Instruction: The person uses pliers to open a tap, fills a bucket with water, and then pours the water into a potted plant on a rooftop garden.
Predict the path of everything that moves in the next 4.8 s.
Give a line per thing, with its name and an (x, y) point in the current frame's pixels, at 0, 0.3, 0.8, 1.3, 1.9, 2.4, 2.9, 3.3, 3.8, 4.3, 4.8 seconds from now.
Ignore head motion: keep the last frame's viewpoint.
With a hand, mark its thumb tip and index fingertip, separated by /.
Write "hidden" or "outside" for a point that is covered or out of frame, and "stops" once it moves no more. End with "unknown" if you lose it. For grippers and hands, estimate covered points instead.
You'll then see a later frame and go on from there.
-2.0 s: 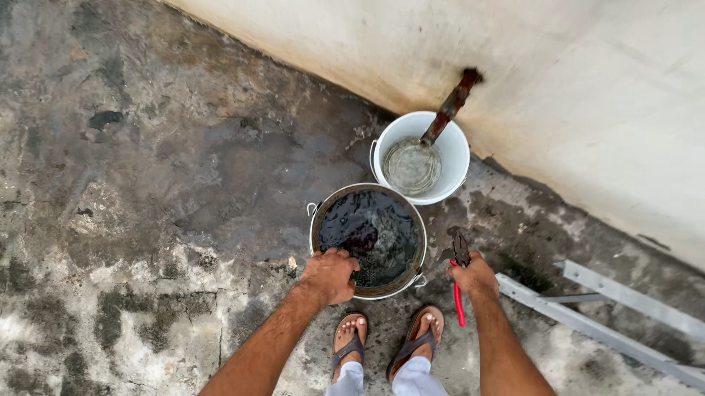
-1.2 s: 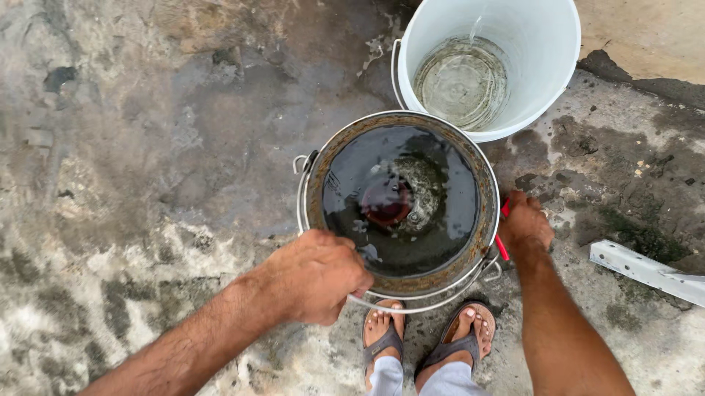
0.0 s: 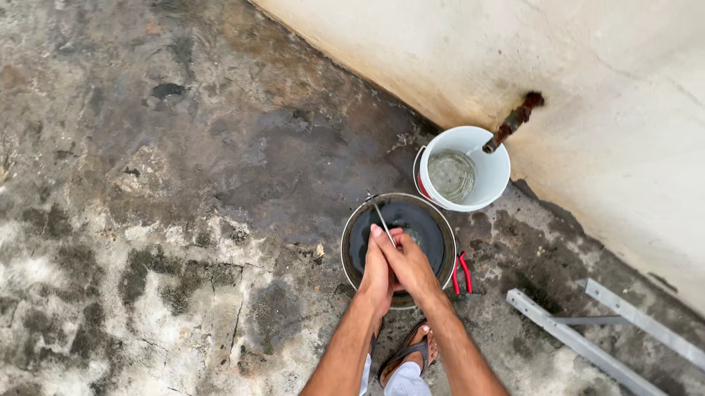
metal bucket with wire handle: (398, 249) (374, 292) outside hidden hidden hidden hidden hidden hidden hidden hidden
left hand: (373, 231)/(401, 233) (357, 258)/(390, 260) outside unknown
right hand: (381, 233)/(384, 246) (359, 256)/(366, 276) outside unknown

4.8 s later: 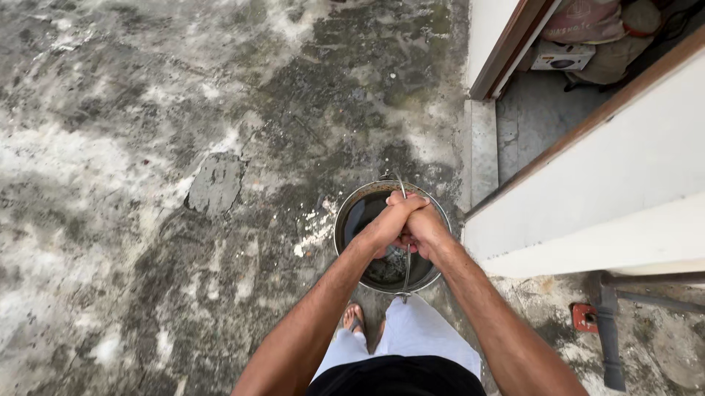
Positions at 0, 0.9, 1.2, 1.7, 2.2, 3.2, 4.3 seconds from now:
metal bucket with wire handle: (392, 236) outside outside outside outside outside outside
left hand: (425, 197)/(428, 219) outside outside outside outside outside outside
right hand: (390, 197)/(399, 210) outside outside outside outside outside outside

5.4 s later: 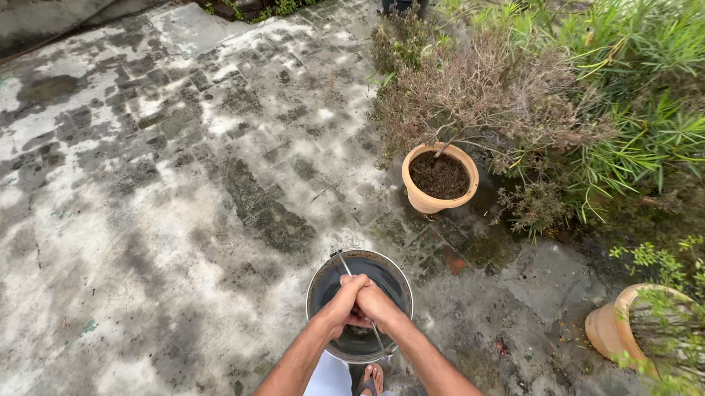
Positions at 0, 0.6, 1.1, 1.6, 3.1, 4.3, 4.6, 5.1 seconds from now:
metal bucket with wire handle: (359, 306) (392, 218) (421, 224) (434, 227) stops
small dark cup: hidden (385, 210) (419, 217) (432, 220) (408, 263) (486, 139) (477, 125) (480, 128)
left hand: (365, 282)/(372, 294) (402, 217)/(402, 226) (425, 227)/(423, 235) (437, 234)/(434, 240) (409, 231)/(396, 229) (482, 133)/(494, 139) (477, 108)/(487, 111) (460, 125)/(472, 126)
right hand: (345, 281)/(347, 299) (389, 210)/(384, 216) (414, 221)/(408, 224) (429, 223)/(424, 227) (403, 266)/(405, 260) (485, 151)/(485, 145) (481, 123)/(484, 126) (485, 108)/(483, 111)

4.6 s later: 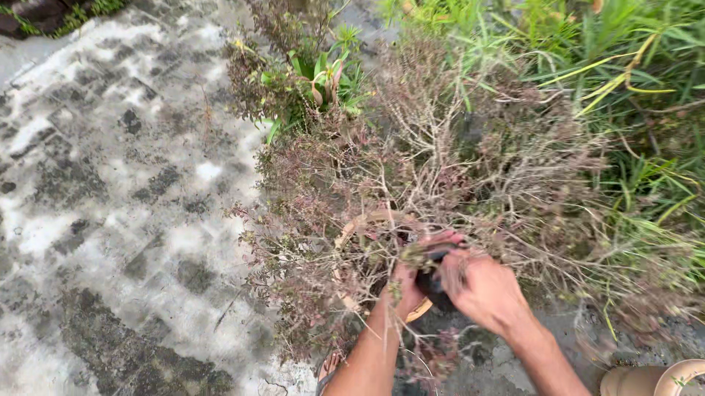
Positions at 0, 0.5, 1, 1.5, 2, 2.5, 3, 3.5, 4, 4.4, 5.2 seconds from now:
small dark cup: (438, 277) (442, 248) (454, 250) (422, 271) (420, 370) (373, 395) (396, 393) (406, 291) (390, 240) (383, 242) (399, 339)
left hand: (431, 236)/(450, 232) (404, 225)/(424, 222) (417, 229)/(442, 219) (404, 240)/(420, 234) (401, 311)/(406, 308) (414, 359)/(421, 358) (402, 330)/(409, 329) (410, 261)/(423, 264) (378, 241)/(386, 236) (373, 248)/(380, 240) (389, 297)/(399, 296)
right hand: (447, 280)/(452, 277) (444, 223)/(440, 218) (460, 222)/(458, 229) (428, 250)/(431, 257) (422, 387)/(424, 377) (383, 387)/(380, 386) outside/(387, 395) (407, 300)/(419, 296) (391, 240)/(399, 227) (399, 222)/(392, 220) (414, 329)/(408, 338)

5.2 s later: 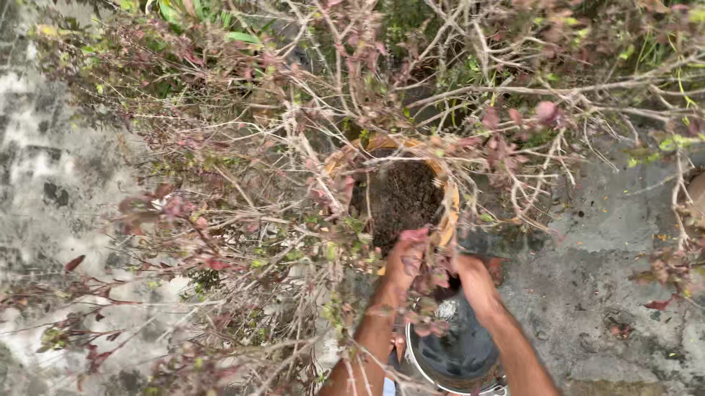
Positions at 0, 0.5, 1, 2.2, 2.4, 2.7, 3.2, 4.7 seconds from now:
small dark cup: (443, 282) (443, 337) (452, 325) (442, 222) (431, 222) (384, 225) (377, 238) (460, 326)
left hand: (411, 239)/(421, 232) (430, 263)/(434, 251) (403, 252)/(392, 231) (425, 196)/(447, 193) (414, 196)/(434, 189) (393, 212)/(408, 204) (392, 232)/(399, 224) (420, 272)/(429, 263)
right hand: (455, 262)/(452, 275) (453, 326)/(453, 327) (452, 343)/(451, 336) (446, 208)/(443, 203) (432, 203)/(433, 203) (374, 196)/(377, 199) (385, 213)/(386, 218) (467, 349)/(458, 335)

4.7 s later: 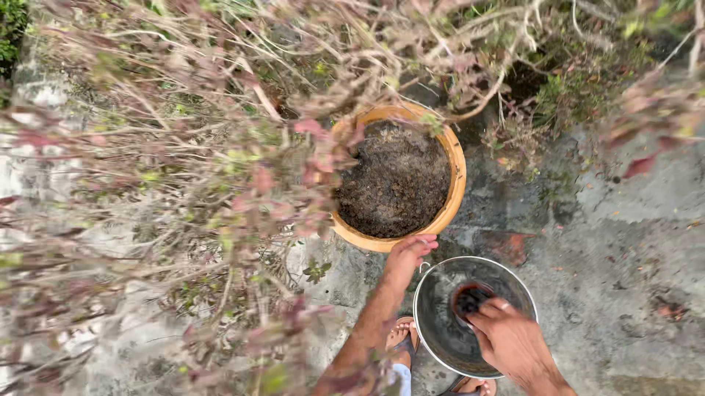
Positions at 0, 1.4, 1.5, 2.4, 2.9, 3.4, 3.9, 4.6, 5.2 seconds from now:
small dark cup: (471, 304) hidden hidden (460, 318) (445, 314) (473, 299) (422, 208) (363, 207) (409, 214)
left hand: (424, 246)/(434, 238) (368, 212)/(378, 212) (367, 209)/(378, 209) (433, 248)/(437, 238) (437, 263)/(444, 255) (428, 242)/(435, 235) (407, 191)/(420, 190) (372, 176)/(382, 157) (392, 190)/(400, 176)
right hand: (480, 329)/(469, 315) (353, 211)/(357, 206) (359, 201)/(363, 198) (466, 308)/(471, 305) (445, 317)/(451, 310) (471, 322)/(465, 308) (418, 216)/(422, 212) (341, 190)/(347, 181) (430, 191)/(426, 196)

